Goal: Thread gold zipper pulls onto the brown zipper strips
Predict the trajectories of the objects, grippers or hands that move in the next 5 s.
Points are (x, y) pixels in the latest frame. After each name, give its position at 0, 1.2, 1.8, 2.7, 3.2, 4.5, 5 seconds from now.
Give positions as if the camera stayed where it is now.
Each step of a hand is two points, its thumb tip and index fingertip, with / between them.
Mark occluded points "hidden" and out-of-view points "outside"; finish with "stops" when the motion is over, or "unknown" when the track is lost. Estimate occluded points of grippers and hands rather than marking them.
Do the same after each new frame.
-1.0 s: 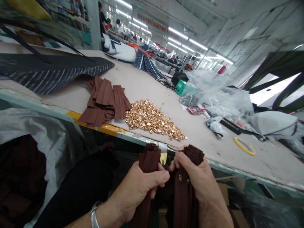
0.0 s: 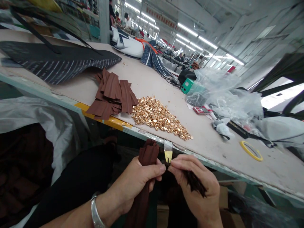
bundle of brown zipper strips: (145, 177) (148, 180) (148, 183) (147, 174) (149, 172) (150, 171) (150, 168)
bundle of brown zipper strips with gold pulls: (192, 182) (190, 185) (190, 195) (183, 191) (181, 188) (183, 177) (178, 170)
gold zipper pull: (168, 165) (169, 159) (169, 159) (169, 159) (169, 159) (176, 168) hidden
left hand: (166, 166)/(161, 172) (177, 187)/(175, 178) (168, 166)/(159, 176) (168, 166)/(161, 171) (170, 163)/(167, 171) (171, 157)/(167, 161) unknown
right hand: (173, 169)/(170, 167) (173, 170)/(173, 176) (171, 183)/(169, 182) (172, 166)/(174, 179) (171, 162)/(171, 178) (170, 143)/(171, 148) unknown

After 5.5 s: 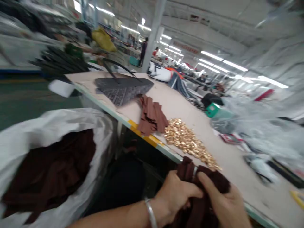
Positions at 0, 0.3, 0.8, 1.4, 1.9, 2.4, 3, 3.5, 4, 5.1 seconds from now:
bundle of brown zipper strips: (183, 187) (182, 191) (177, 192) (177, 197) (180, 201) (186, 202) (180, 202) (182, 206) (183, 201) (185, 191)
bundle of brown zipper strips with gold pulls: (209, 193) (241, 217) (222, 199) (227, 219) (221, 221) (223, 219) outside outside outside (220, 225)
gold zipper pull: hidden hidden hidden (201, 198) (202, 188) (203, 187) stops
left hand: (211, 200)/(210, 194) (205, 195)/(196, 199) (198, 191)/(191, 195) (198, 197)/(193, 199) (201, 203)/(197, 206) (207, 213)/(203, 202) (204, 196)/(195, 202) (202, 197)/(195, 202) (204, 190)/(197, 200) (207, 190)/(202, 196)
right hand: (197, 178)/(194, 178) (222, 182)/(227, 200) (205, 159)/(208, 166) (208, 191)/(208, 185) (206, 182)/(204, 174) (196, 201)/(202, 206) (215, 200)/(210, 203) (203, 216)/(202, 214) (214, 199)/(203, 206) (208, 189)/(208, 203)

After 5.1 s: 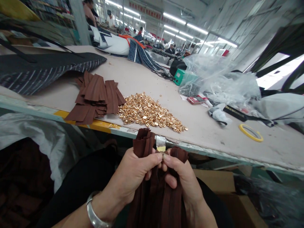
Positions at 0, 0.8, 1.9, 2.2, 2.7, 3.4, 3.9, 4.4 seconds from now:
bundle of brown zipper strips: (142, 168) (140, 172) (146, 175) (141, 174) (136, 174) (135, 178) (137, 181) (138, 181)
bundle of brown zipper strips with gold pulls: (174, 184) (179, 181) (184, 176) (194, 169) (177, 163) (177, 182) (176, 181) (179, 186)
gold zipper pull: (161, 154) (161, 153) (171, 173) hidden hidden hidden hidden hidden
left hand: (164, 156)/(161, 164) (161, 154)/(156, 162) (171, 172)/(163, 174) (162, 160)/(157, 166) (158, 159)/(154, 167) (158, 169)/(152, 169) (160, 172)/(153, 174) (163, 172)/(158, 170)
right hand: (164, 155)/(165, 168) (165, 149)/(166, 165) (170, 151)/(169, 161) (180, 132)/(183, 141) (157, 125)/(163, 132) (161, 152)/(164, 144) (170, 147)/(170, 148) (162, 162)/(165, 171)

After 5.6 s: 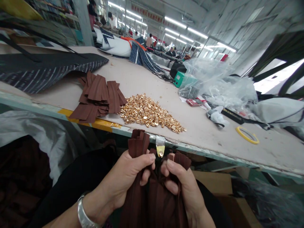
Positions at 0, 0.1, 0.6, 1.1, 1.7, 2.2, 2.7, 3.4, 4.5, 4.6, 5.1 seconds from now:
bundle of brown zipper strips: (136, 171) (137, 170) (140, 168) (142, 165) (141, 169) (143, 170) (139, 170) (137, 174) (143, 176) stops
bundle of brown zipper strips with gold pulls: (179, 184) (177, 183) (175, 180) (175, 177) (174, 166) (178, 171) (178, 164) (177, 173) (175, 170) (175, 168) (173, 179)
gold zipper pull: hidden hidden hidden hidden hidden hidden hidden (158, 162) (160, 153) stops
left hand: (158, 155)/(152, 167) (159, 155)/(152, 166) (162, 157)/(156, 166) (163, 153)/(159, 161) (160, 144)/(157, 160) (167, 164)/(161, 166) (160, 156)/(155, 163) (157, 158)/(158, 164) (161, 158)/(159, 167) (163, 161)/(159, 168) (167, 175)/(168, 167)
right hand: (167, 160)/(166, 173) (165, 161)/(167, 175) (164, 160)/(164, 172) (164, 154)/(165, 162) (163, 140)/(167, 151) (162, 147)/(163, 157) (164, 127)/(167, 134) (157, 163)/(161, 173) (161, 157)/(158, 154) (160, 154)/(158, 153) (153, 171)/(153, 174)

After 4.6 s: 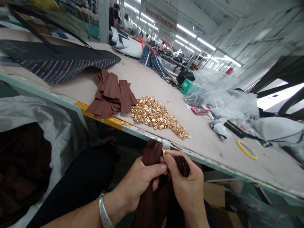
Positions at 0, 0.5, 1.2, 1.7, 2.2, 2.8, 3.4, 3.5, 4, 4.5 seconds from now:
bundle of brown zipper strips: (150, 177) (150, 176) (144, 180) (146, 181) (145, 173) (147, 168) (149, 166) (149, 166) (149, 167) (148, 171)
bundle of brown zipper strips with gold pulls: (181, 172) (179, 183) (185, 193) (188, 194) (185, 190) (181, 183) (180, 182) (180, 182) (182, 181) (180, 166)
left hand: (169, 164)/(164, 171) (173, 178)/(174, 171) (169, 171)/(160, 171) (166, 164)/(157, 177) (166, 160)/(162, 171) (167, 160)/(162, 167) (169, 158)/(163, 165) (169, 158)/(163, 165) (168, 154)/(163, 164) (169, 149)/(162, 159)
right hand: (168, 157)/(164, 156) (160, 173)/(159, 176) (171, 171)/(169, 172) (169, 178)/(167, 178) (176, 164)/(171, 175) (171, 162)/(172, 174) (170, 160)/(171, 170) (171, 161)/(171, 171) (170, 154)/(169, 164) (173, 138)/(177, 147)

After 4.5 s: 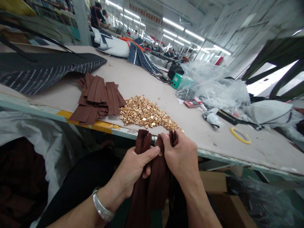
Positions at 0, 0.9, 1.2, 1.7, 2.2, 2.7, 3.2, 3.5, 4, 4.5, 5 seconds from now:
bundle of brown zipper strips: (141, 171) (138, 169) (136, 168) (135, 169) (136, 170) (137, 173) (140, 176) (141, 173) (143, 180) (145, 179) (140, 180)
bundle of brown zipper strips with gold pulls: (173, 161) (184, 165) (180, 163) (183, 164) (186, 166) (181, 166) (178, 176) (175, 174) (188, 185) (180, 184) (178, 185)
gold zipper pull: (160, 153) hidden hidden hidden hidden (176, 163) (166, 186) (166, 180) (183, 197) (171, 199) hidden
gold zipper pull: hidden hidden hidden hidden hidden (164, 143) (156, 161) (158, 155) stops
left hand: (160, 147)/(155, 156) (158, 156)/(153, 165) (155, 155)/(151, 162) (154, 156)/(151, 163) (154, 157)/(152, 163) (155, 158)/(155, 167) (158, 160)/(157, 162) (157, 158)/(157, 157) (154, 158)/(161, 174) (161, 170)/(154, 186) (161, 164)/(157, 172)
right hand: (164, 135)/(168, 143) (175, 129)/(173, 133) (169, 131)/(168, 133) (171, 131)/(171, 134) (171, 134)/(175, 142) (167, 144)/(168, 145) (162, 167)/(162, 169) (160, 157)/(161, 161) (177, 161)/(174, 166) (163, 164)/(164, 171) (162, 166)/(160, 167)

